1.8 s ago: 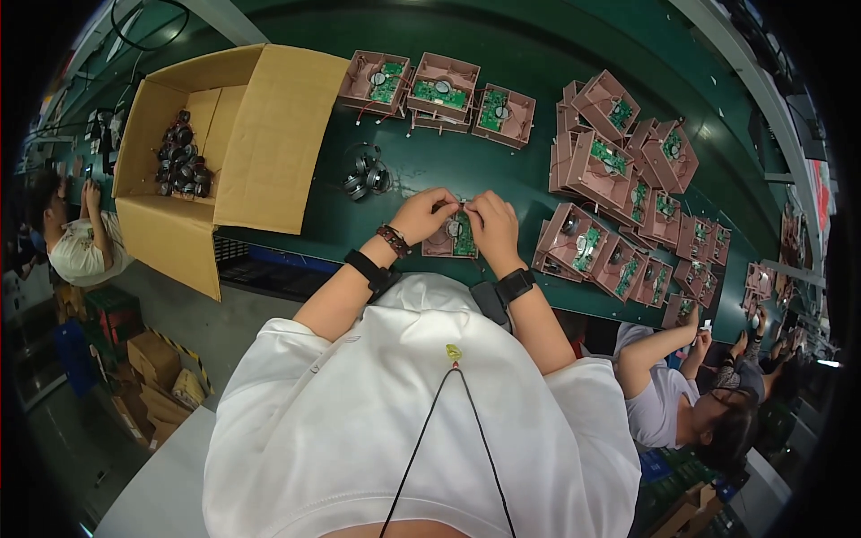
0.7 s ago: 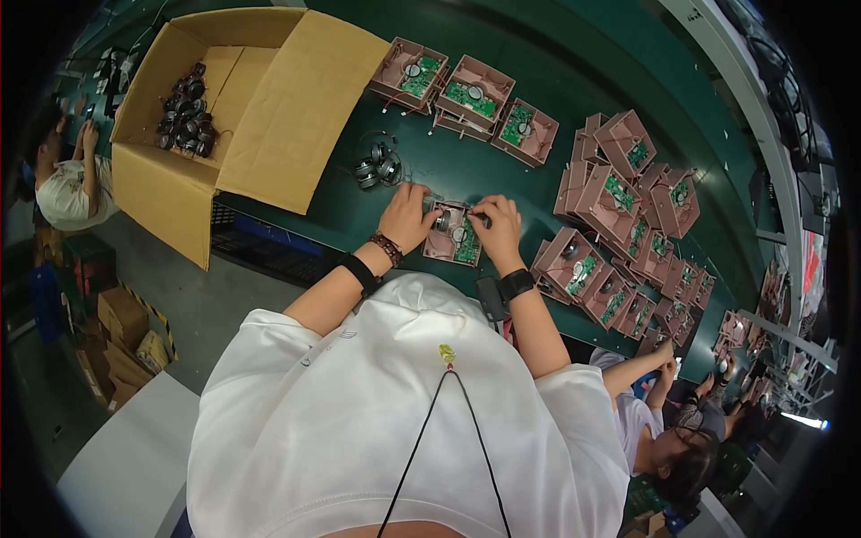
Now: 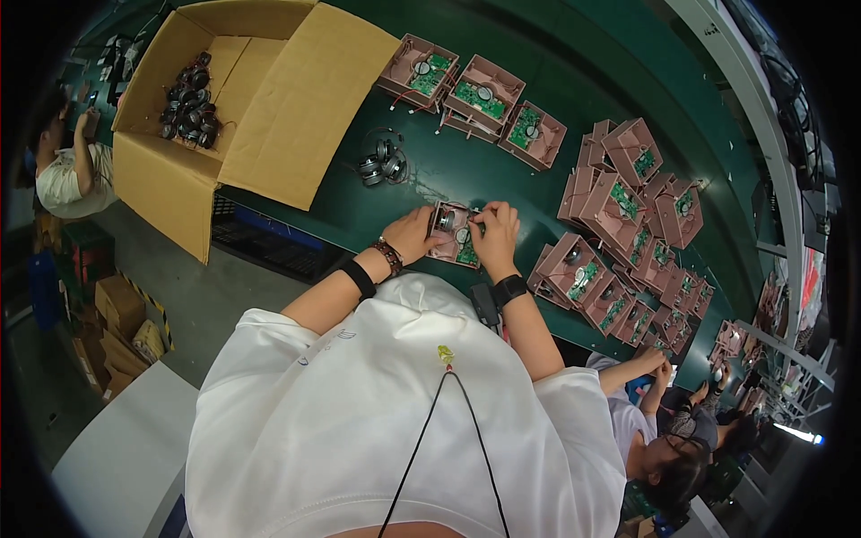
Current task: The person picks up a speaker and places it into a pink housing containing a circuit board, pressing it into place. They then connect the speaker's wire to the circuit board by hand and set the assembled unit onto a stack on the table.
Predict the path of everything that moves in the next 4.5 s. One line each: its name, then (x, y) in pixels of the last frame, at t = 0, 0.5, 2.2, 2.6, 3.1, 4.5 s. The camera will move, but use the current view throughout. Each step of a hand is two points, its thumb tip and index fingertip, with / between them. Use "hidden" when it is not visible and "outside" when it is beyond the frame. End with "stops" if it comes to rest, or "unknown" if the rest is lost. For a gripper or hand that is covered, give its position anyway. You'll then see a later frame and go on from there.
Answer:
pink housing with circuit board: (455, 234) (456, 236) (449, 233) (446, 230) (595, 282) (575, 270)
pink housing with circuit board: (484, 91) (484, 91) (484, 91) (484, 91) (484, 91) (501, 106)
left hand: (441, 240)/(430, 211) (438, 244)/(429, 215) (450, 210)/(445, 198) (430, 237)/(420, 214) (511, 266)/(518, 241) (363, 154)/(375, 156)
right hand: (472, 225)/(479, 221) (473, 227)/(478, 223) (462, 218)/(463, 210) (470, 232)/(484, 215) (626, 295)/(639, 285) (493, 147)/(490, 140)

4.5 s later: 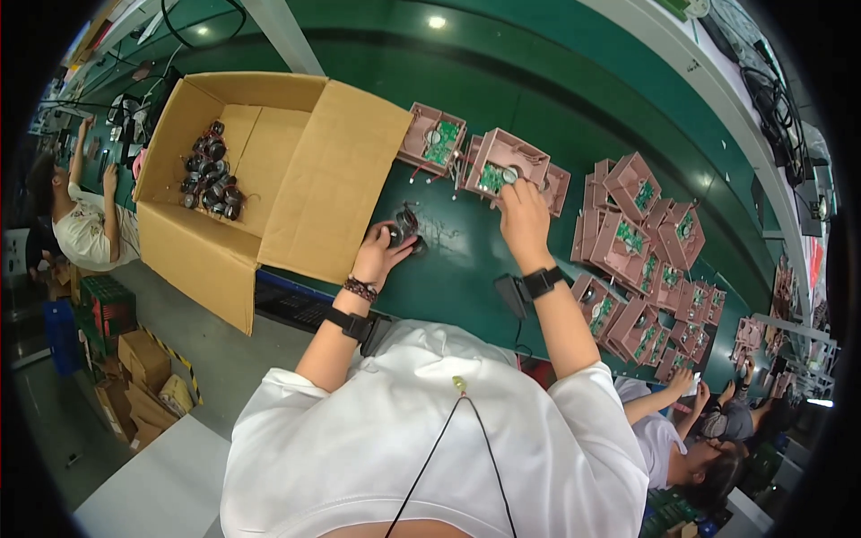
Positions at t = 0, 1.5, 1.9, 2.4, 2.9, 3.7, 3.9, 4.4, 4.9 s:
pink housing with circuit board: (509, 167) (484, 275) (484, 275) (484, 275) (484, 275) (476, 277) stops
round black speaker: (394, 235) (453, 315) (445, 303) (456, 286) (465, 289) (472, 265) stops
left hand: (386, 224)/(397, 223) (463, 323)/(473, 306) (451, 295)/(457, 295) (451, 261)/(467, 270) (453, 263)/(470, 269) (451, 290)/(453, 262) (450, 290)/(454, 262) (454, 288)/(454, 263) (467, 262)/(467, 243)
right hand: (505, 206)/(502, 200) (465, 322)/(469, 317) (508, 287)/(512, 285) (461, 303)/(466, 277) (457, 300)/(473, 274) (468, 276)/(481, 256) stops

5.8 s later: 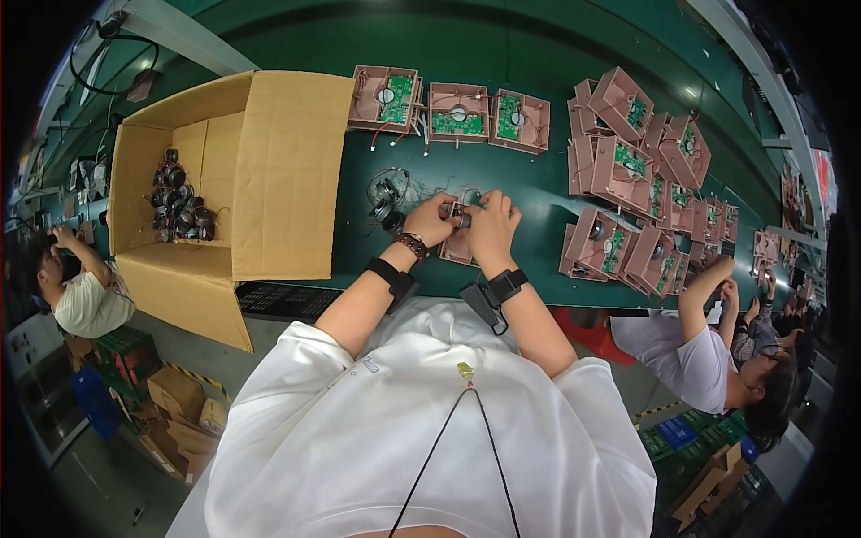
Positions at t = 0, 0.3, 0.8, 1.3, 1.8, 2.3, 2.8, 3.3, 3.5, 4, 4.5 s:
left hand: (456, 221)/(453, 200) (458, 217)/(452, 196) (475, 182)/(471, 178) (473, 201)/(470, 197) (482, 211)/(477, 198) (451, 240)/(439, 221) unknown
right hand: (464, 233)/(467, 211) (465, 227)/(468, 209) (494, 222)/(500, 205) (482, 211)/(487, 203) (497, 217)/(501, 212) (490, 221)/(495, 217) (488, 221)/(493, 217) (489, 218)/(492, 215) (489, 219)/(492, 214) (481, 224)/(485, 216) (494, 230)/(502, 213)

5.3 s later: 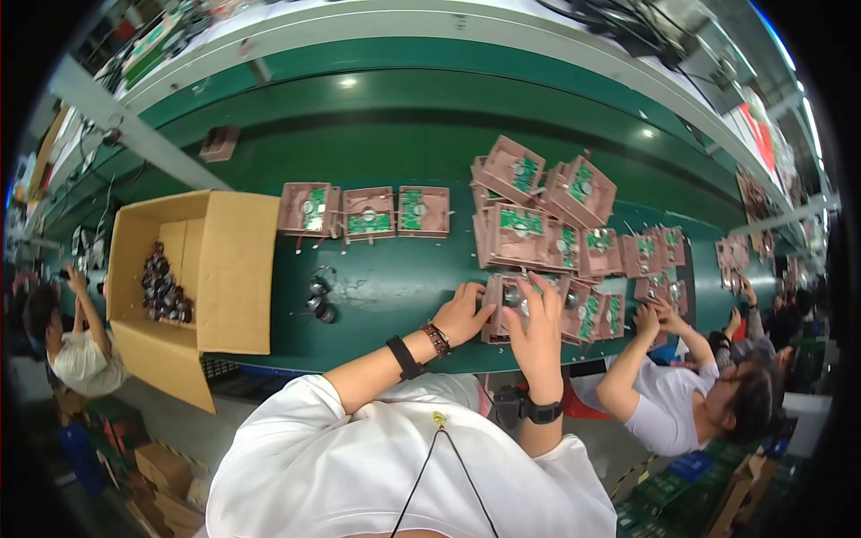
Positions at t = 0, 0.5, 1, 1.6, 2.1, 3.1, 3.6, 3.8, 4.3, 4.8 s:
pink housing with circuit board: (219, 143) (219, 143) (219, 157) (392, 160) (375, 328) (374, 318) (372, 309) (372, 309) (385, 316) (386, 316)
round black speaker: hidden hidden hidden hidden hidden (308, 287) (369, 328) (371, 330) (381, 310) (380, 307)
left hand: (486, 307)/(477, 291) (349, 282)/(348, 276) (228, 147)/(222, 140) (368, 192)/(375, 190) (372, 316)/(374, 314) (317, 293)/(307, 277) (369, 337)/(362, 298) (374, 337)/(370, 311) (371, 324)/(361, 309) (373, 329)/(366, 313)
right hand: (507, 312)/(523, 281) (359, 235)/(362, 223) (406, 333)/(410, 325) (442, 277)/(450, 279) (385, 333)/(381, 323) (404, 333)/(388, 310) (377, 345)/(372, 313) (379, 350)/(374, 320) (378, 319)/(382, 298) (381, 319)/(383, 300)

